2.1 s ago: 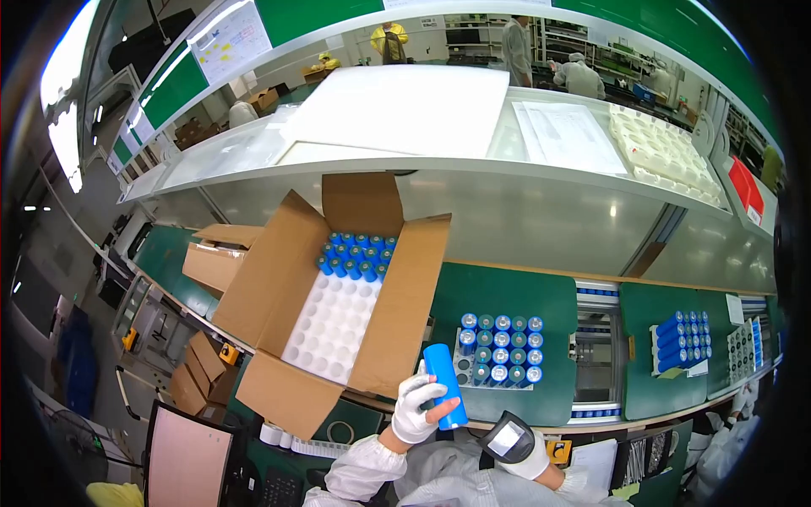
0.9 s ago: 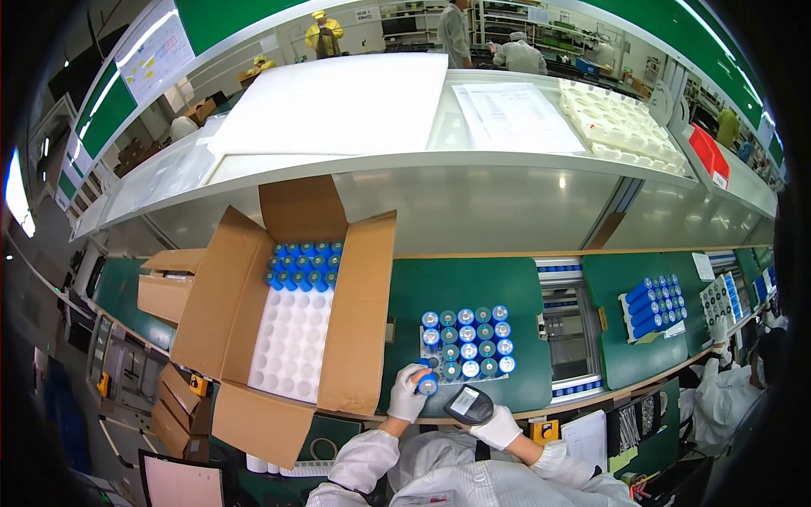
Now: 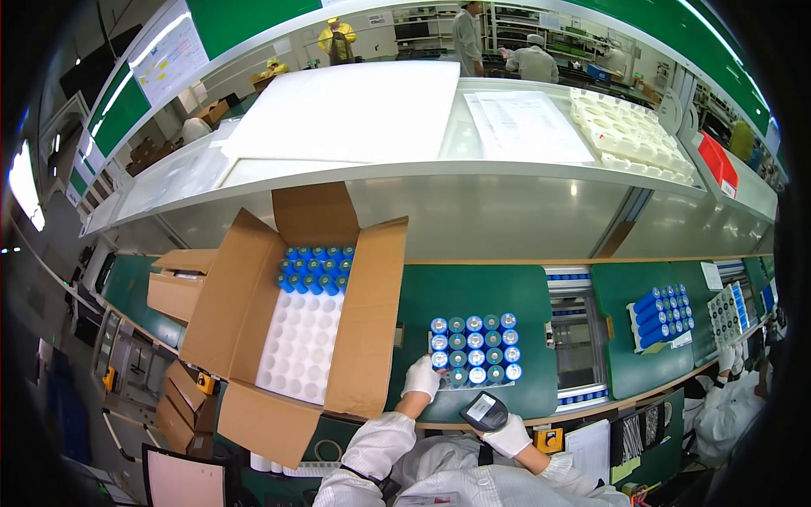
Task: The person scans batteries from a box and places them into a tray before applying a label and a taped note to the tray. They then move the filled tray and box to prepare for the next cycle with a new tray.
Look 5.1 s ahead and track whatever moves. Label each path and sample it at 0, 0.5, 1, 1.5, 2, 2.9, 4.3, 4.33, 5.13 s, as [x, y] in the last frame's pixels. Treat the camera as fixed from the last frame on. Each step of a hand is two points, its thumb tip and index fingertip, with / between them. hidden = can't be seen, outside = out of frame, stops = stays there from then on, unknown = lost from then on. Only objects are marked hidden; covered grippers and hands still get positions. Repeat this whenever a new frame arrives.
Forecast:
blue cylindrical battery: [440, 363] [436, 346] stops
blue cylindrical battery: [342, 284] [342, 284] [342, 284] [342, 284] [390, 335] [414, 337] [448, 390] [448, 390] [431, 380]
black barcode scanner: [485, 412] [488, 416] [517, 430] [529, 453] [527, 451] [539, 433] [503, 418] [503, 418] [469, 414]
left hand: [444, 370]/[432, 358] [455, 352]/[441, 342] [488, 408]/[482, 400] [414, 333]/[409, 317] [383, 332]/[362, 324] [406, 319]/[419, 318] [460, 408]/[459, 406] [460, 407]/[459, 405] [435, 388]/[436, 370]
right hand: [473, 430]/[478, 422] [476, 434]/[481, 426] [501, 447]/[507, 440] [517, 467]/[522, 462] [513, 467]/[519, 460] [524, 446]/[528, 443] [491, 436]/[495, 425] [491, 436]/[495, 425] [464, 433]/[472, 423]

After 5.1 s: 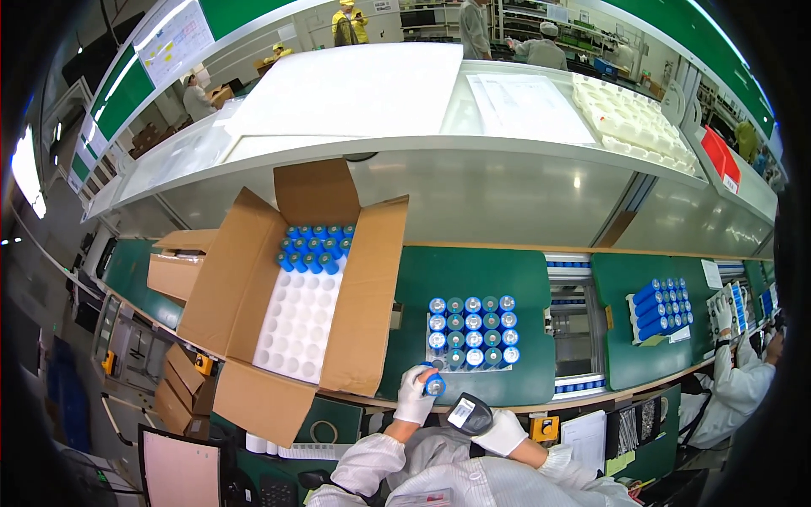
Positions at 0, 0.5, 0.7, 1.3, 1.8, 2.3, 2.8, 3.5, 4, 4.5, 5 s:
blue cylindrical battery: [431, 380] [428, 378] [432, 378] [436, 364] stops
black barcode scanner: [469, 414] [457, 405] [462, 407] [475, 412] [425, 426] hidden hidden [295, 405] stops
left hand: [435, 389]/[435, 370] [432, 384]/[431, 366] [435, 383]/[434, 365] [441, 374]/[426, 361] [392, 440]/[386, 433] outside outside outside outside outside outside
right hand: [464, 434]/[472, 423] [453, 426]/[463, 419] [456, 425]/[466, 421] [463, 429]/[470, 424] [425, 441]/[427, 431] [348, 423]/[346, 409] [457, 482]/[456, 481] [387, 494]/[385, 493] [408, 452]/[407, 450] [410, 426]/[410, 425] [435, 427]/[434, 426]

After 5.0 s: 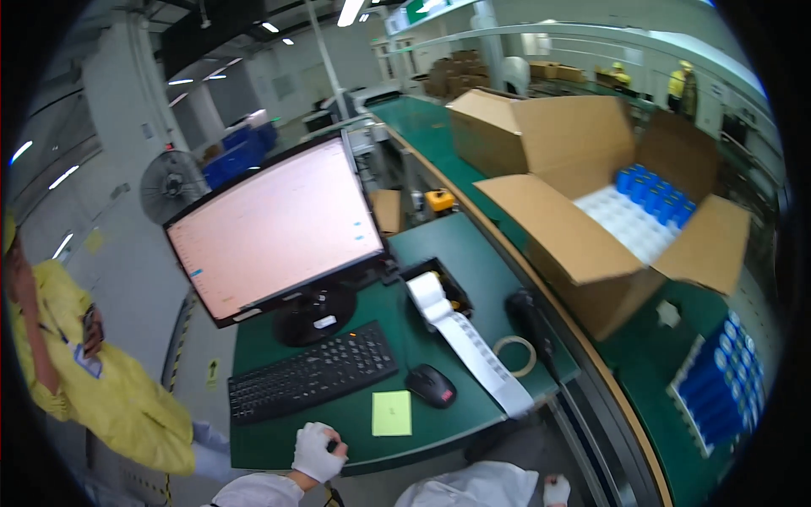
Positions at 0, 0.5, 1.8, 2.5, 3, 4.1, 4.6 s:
white tray of blue batteries: [720, 384] [720, 384] [720, 384] [720, 384] [720, 384] [710, 381] [706, 365]
strip of white barcode labels: [482, 363] [481, 362] [457, 353] [485, 375] stops
small white barcode label: hidden hidden [481, 377] [569, 436] [645, 461] [734, 424] [737, 400]
left hand: [346, 447]/[338, 442] [492, 410]/[476, 387] [480, 383]/[476, 373] [553, 444]/[567, 429] [640, 462]/[645, 456] [652, 408]/[653, 379] [667, 352]/[666, 341]
right hand: [545, 475]/[546, 473] [511, 385]/[525, 383] [490, 382]/[490, 374] [583, 448]/[589, 444] [651, 477]/[657, 472] [731, 428]/[732, 427] [724, 409]/[736, 407]

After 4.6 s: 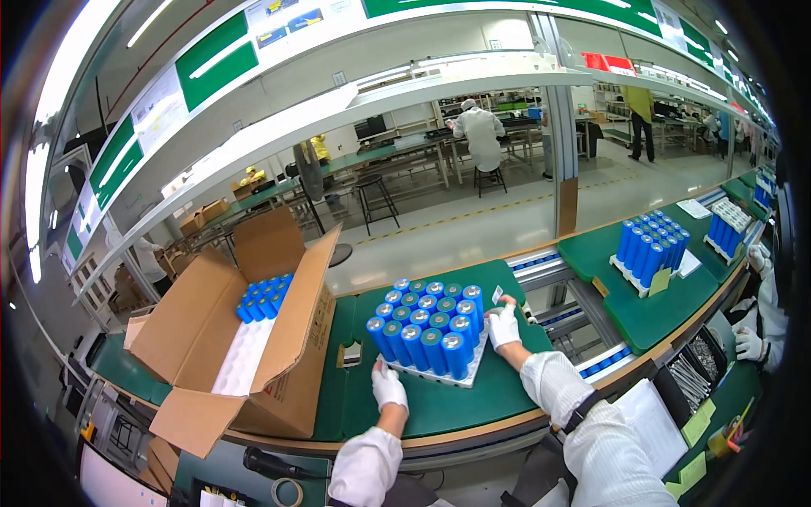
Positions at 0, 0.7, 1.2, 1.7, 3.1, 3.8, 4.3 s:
small white barcode label: [497, 294] [511, 341] [469, 376] [434, 374] [426, 367] stops
left hand: [388, 366]/[382, 360] [387, 359]/[388, 352] [422, 396]/[391, 364] [433, 379]/[384, 347] [436, 377]/[384, 348] [421, 393]/[387, 358] [416, 394]/[394, 363]
right hand: [491, 316]/[499, 300] [510, 355]/[515, 345] [473, 378]/[475, 376] [439, 378]/[441, 376] [426, 368]/[440, 370] [493, 357]/[501, 361] [466, 301]/[459, 295]

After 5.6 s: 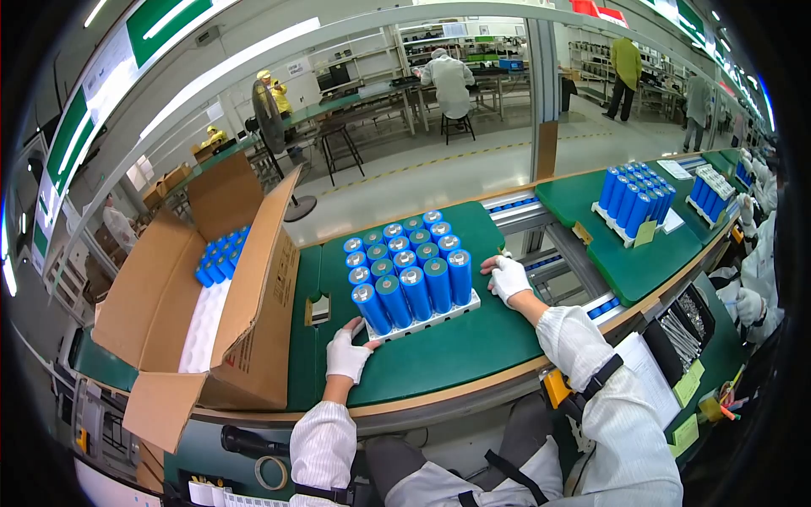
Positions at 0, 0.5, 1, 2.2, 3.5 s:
left hand: [377, 343]/[357, 320] [368, 328]/[355, 309] [417, 370]/[377, 326] [369, 339]/[353, 313] [358, 337]/[343, 314]
right hand: [492, 269]/[483, 264] [459, 256]/[459, 254] [489, 314]/[478, 313] [440, 253]/[440, 252] [623, 426]/[643, 405]

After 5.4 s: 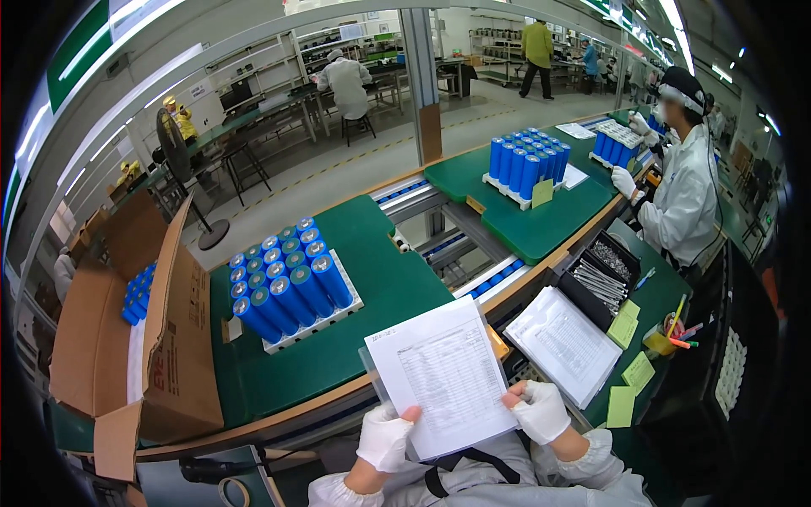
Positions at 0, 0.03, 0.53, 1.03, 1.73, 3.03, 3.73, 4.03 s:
printed form in clear sleeve: [438, 378] [438, 378] [421, 370] [432, 286] [376, 274] [318, 370] stops
roll of beige tape: [233, 493] [233, 493] [233, 493] [233, 493] [233, 493] [233, 496] outside outside
left hand: [419, 407]/[421, 396] [418, 406]/[420, 397] [382, 396]/[389, 393] [324, 389]/[331, 384] outside outside outside outside
right hand: [502, 397]/[503, 400] [502, 397]/[502, 400] [489, 385]/[491, 387] [474, 285]/[477, 286] [414, 261]/[427, 262] [260, 498]/[252, 494] outside outside

